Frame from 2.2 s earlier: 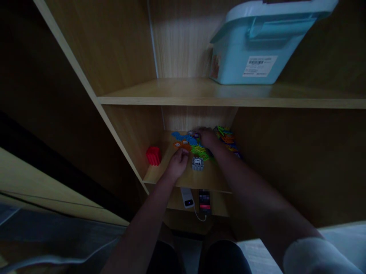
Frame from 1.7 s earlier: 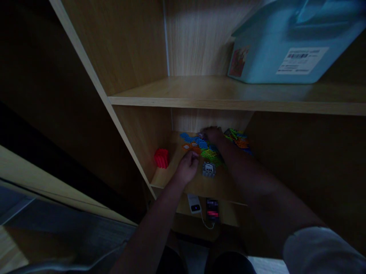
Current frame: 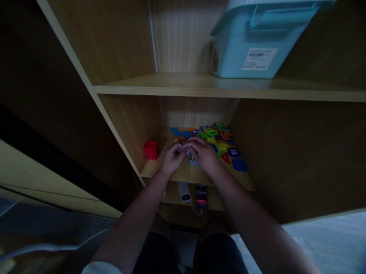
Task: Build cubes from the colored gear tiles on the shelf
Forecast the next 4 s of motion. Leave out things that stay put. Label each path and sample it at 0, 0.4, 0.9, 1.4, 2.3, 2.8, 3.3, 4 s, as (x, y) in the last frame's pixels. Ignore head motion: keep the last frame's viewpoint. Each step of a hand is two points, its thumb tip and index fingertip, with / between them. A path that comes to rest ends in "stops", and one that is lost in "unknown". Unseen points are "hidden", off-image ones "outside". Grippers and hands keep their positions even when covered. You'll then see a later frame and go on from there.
gray gear tile: (185, 147) (183, 143) (193, 152) (196, 155) stops
left hand: (187, 148)/(184, 152) (185, 146)/(179, 140) (182, 145)/(183, 142) (197, 166)/(193, 147) (196, 165)/(194, 148) (196, 164)/(194, 148) (190, 154)/(190, 147) (186, 155)/(188, 147)
right hand: (189, 147)/(184, 148) (187, 154)/(184, 149) (196, 157)/(196, 151) (201, 161)/(202, 152) (199, 163)/(200, 152) (199, 162)/(201, 151) (208, 145)/(204, 142) unknown

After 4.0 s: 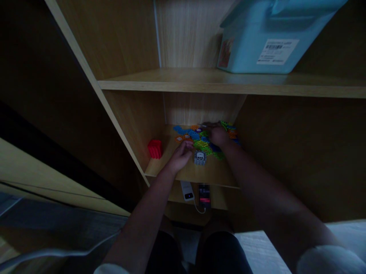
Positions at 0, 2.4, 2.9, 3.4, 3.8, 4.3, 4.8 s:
gray gear tile: hidden (217, 148) (217, 147) (215, 147) (209, 150) (203, 154) (203, 155)
left hand: (190, 154)/(193, 146) outside unknown

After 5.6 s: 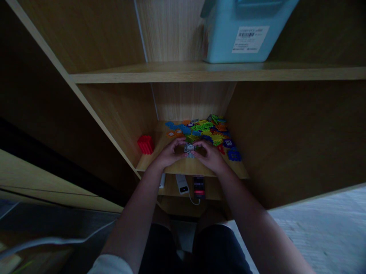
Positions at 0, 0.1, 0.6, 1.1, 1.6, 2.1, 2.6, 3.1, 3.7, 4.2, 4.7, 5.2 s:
right hand: (192, 152)/(193, 147) (192, 153)/(193, 147) (192, 152)/(194, 147) (192, 152)/(193, 148) (192, 153)/(193, 149) (195, 149)/(194, 148) (193, 150)/(193, 148) (194, 150)/(193, 148) (201, 155)/(194, 146) (198, 156)/(193, 145) stops

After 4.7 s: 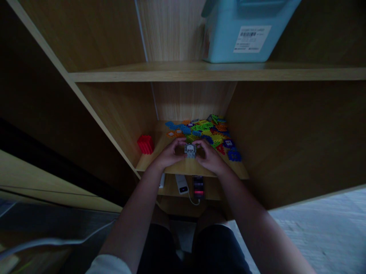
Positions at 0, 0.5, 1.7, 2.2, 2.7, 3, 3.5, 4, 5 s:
gray gear tile: hidden hidden hidden hidden (197, 122) (197, 121) (204, 134) (189, 144) (190, 144)
left hand: (188, 156)/(186, 141) (188, 157)/(187, 141) (187, 150)/(185, 139) (181, 142)/(181, 139) (182, 142)/(182, 139) (182, 142)/(182, 139) (180, 139)/(180, 139) (185, 148)/(188, 143) (179, 146)/(181, 137)
right hand: (197, 156)/(193, 145) (197, 156)/(193, 145) (203, 142)/(199, 139) (198, 129)/(195, 124) (197, 125)/(193, 123) (200, 123)/(198, 123) (204, 136)/(203, 134) (194, 147)/(189, 146) (195, 149)/(196, 145)

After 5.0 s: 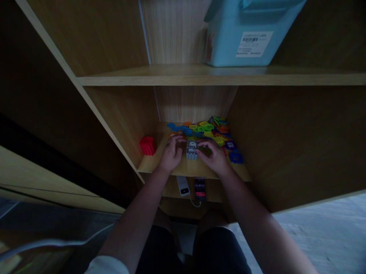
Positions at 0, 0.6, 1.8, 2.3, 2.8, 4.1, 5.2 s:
gray gear tile: hidden hidden hidden hidden (211, 117) (187, 146) (194, 141)
left hand: (181, 147)/(183, 138) (190, 159)/(188, 142) (186, 147)/(186, 141) (185, 145)/(185, 141) (184, 143)/(185, 141) (184, 144)/(182, 150) (192, 157)/(189, 143)
right hand: (197, 151)/(198, 147) (197, 154)/(197, 148) (202, 143)/(201, 140) unknown

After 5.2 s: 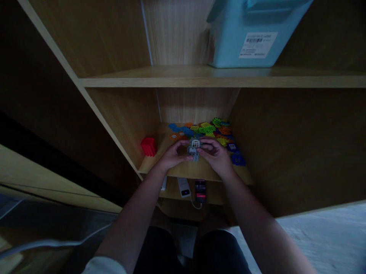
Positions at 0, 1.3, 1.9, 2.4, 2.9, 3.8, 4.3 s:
left hand: (193, 159)/(190, 144) (194, 159)/(191, 149) (194, 159)/(191, 147) (189, 153)/(188, 150) (189, 151)/(190, 148) (195, 159)/(191, 142) (194, 158)/(190, 142)

